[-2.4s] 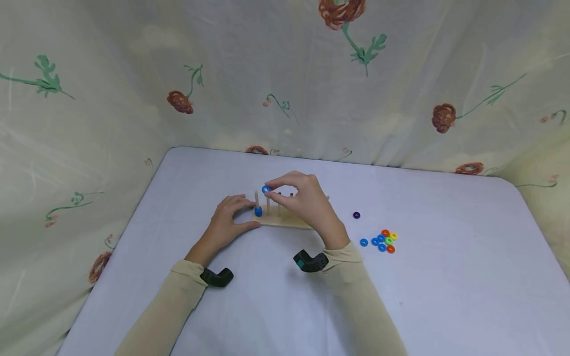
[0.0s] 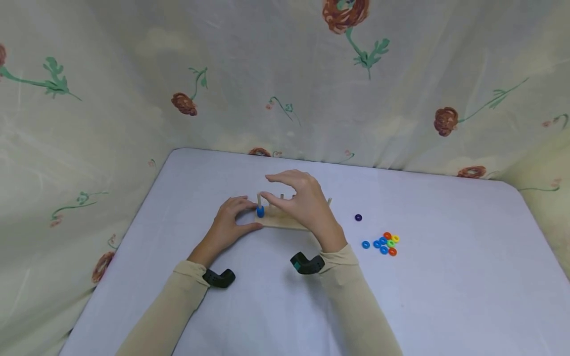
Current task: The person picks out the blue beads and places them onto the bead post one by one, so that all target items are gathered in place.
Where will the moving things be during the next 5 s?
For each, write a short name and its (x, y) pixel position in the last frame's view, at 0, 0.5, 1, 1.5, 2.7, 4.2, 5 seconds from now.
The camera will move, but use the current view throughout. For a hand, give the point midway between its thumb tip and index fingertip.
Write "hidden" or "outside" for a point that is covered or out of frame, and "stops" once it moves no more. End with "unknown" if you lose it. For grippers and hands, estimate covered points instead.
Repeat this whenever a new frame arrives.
blue ring bead: (365, 244) (365, 244) (365, 244) (365, 244) (365, 243) (365, 237) (346, 210)
right hand: (272, 186) (296, 188) (331, 201) (354, 218) (366, 240) (366, 235) (348, 210)

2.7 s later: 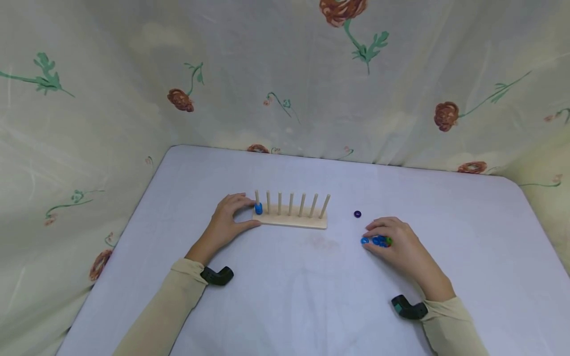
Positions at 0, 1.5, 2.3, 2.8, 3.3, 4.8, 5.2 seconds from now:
blue ring bead: (364, 240) (364, 234) (344, 207) (314, 194) (281, 188) (256, 191) (256, 191)
right hand: (366, 238) (365, 232) (346, 207) (318, 195) (287, 189) (264, 191) (263, 189)

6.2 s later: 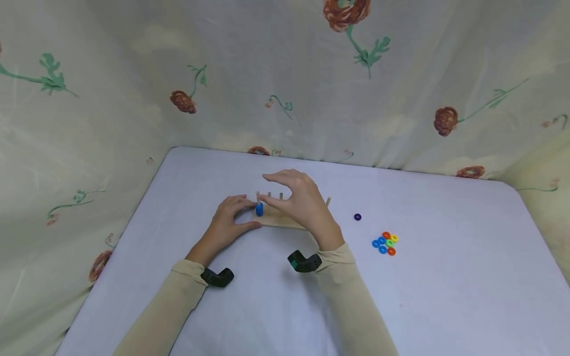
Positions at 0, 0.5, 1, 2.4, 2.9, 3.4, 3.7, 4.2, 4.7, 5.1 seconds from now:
blue ring bead: (376, 243) (376, 243) hidden (375, 242) (374, 238) (370, 236) (361, 230) (342, 216) (312, 198) (285, 192)
right hand: (269, 187) (297, 190) (337, 203) (376, 240) (373, 235) (369, 233) (362, 229) (343, 215) (315, 199) (290, 193)

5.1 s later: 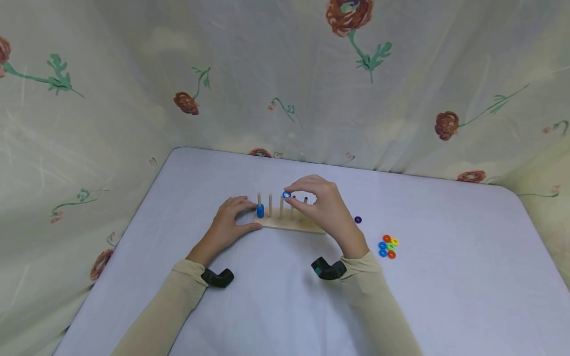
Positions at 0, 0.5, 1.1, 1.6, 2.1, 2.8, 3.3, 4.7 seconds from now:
blue ring bead: (286, 194) (262, 192) (258, 193) (258, 193) (260, 204) stops
right hand: (291, 195) (269, 192) (266, 193) (264, 192) (264, 187) (274, 182) (306, 185) (381, 247)

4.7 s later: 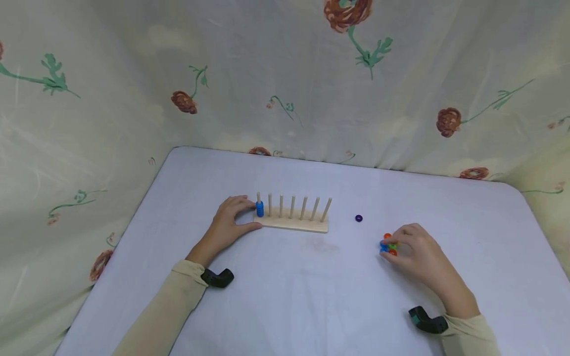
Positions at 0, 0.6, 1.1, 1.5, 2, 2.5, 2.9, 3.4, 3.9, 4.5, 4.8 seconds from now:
blue ring bead: (384, 249) (384, 250) (382, 250) (382, 246) (379, 246) (378, 242) (368, 231) (353, 219) (331, 203) (287, 192) (268, 192)
right hand: (382, 246) (385, 249) (383, 249) (383, 245) (379, 243) (377, 239) (369, 230) (356, 217) (333, 203) (292, 193) (274, 192)

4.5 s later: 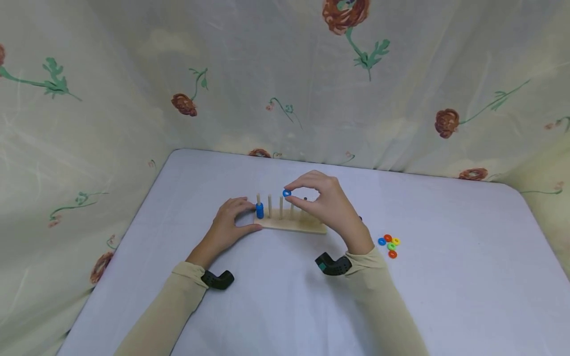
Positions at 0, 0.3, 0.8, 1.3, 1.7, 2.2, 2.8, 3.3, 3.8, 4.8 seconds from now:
blue ring bead: (287, 193) (267, 193) (258, 192) (258, 194) (258, 198) (259, 203) stops
right hand: (292, 194) (274, 193) (264, 192) (264, 193) (263, 187) (264, 187) (276, 183) (313, 188) (349, 205) (382, 237)

